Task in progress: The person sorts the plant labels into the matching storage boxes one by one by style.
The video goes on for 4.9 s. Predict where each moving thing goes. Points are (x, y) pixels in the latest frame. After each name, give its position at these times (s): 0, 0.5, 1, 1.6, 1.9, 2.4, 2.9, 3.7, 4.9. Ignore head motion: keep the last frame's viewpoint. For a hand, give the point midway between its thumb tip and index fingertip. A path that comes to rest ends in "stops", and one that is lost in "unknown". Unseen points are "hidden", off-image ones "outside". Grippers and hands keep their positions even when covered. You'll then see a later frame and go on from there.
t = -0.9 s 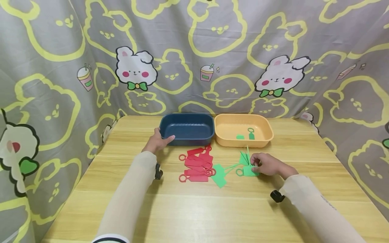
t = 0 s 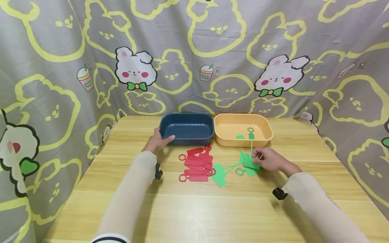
green T-shaped plant label: (249, 162) (249, 159) (250, 155) (249, 149) (249, 146) (251, 143) (252, 140) (254, 135) (257, 129)
right hand: (255, 161) (255, 158) (256, 154) (256, 150) (256, 147) (258, 144) (258, 141) (260, 136) (263, 132)

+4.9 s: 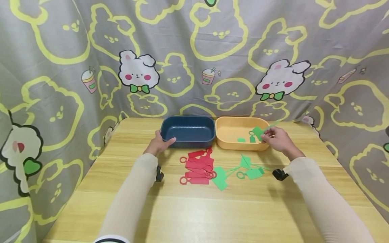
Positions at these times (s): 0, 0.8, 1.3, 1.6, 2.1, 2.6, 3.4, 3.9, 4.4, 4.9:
green T-shaped plant label: (258, 132) (260, 130) (261, 131) (262, 130) (241, 139) stops
right hand: (264, 136) (264, 134) (264, 134) (265, 133) (266, 130) (260, 142) (256, 157) (256, 168) (258, 176) (259, 173)

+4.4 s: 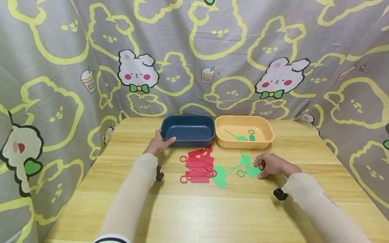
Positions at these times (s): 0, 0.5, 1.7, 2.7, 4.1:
green T-shaped plant label: (253, 172) (253, 170) (252, 163) (252, 156) (252, 147)
right hand: (258, 174) (259, 171) (259, 162) (258, 155) (259, 147)

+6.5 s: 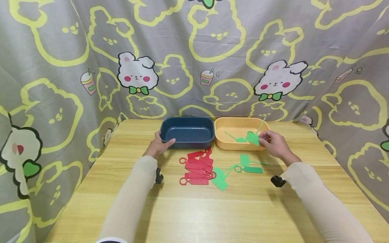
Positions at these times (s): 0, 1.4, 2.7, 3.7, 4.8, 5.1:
right hand: (261, 139) (261, 136) (262, 140) (251, 161) (246, 160) (247, 161)

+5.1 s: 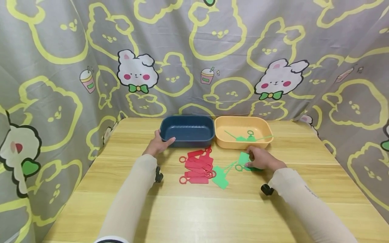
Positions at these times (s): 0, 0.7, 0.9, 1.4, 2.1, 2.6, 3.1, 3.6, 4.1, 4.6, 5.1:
green T-shaped plant label: (244, 159) (244, 158) (244, 157) (245, 153) (245, 149) (245, 147) (246, 145) (247, 143) (248, 141) (249, 138) (250, 136)
right hand: (247, 160) (250, 155) (249, 154) (250, 150) (251, 146) (251, 144) (252, 142) (253, 140) (254, 138) (256, 135) (258, 134)

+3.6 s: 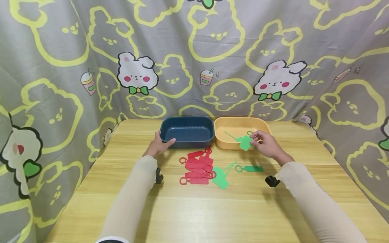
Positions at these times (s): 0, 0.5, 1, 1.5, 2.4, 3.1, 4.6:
green T-shaped plant label: (246, 143) (247, 141) (249, 139) (250, 137) (249, 134) (250, 132) (254, 136)
right hand: (252, 140) (253, 139) (256, 136) (257, 134) (257, 132) (259, 131) (255, 148)

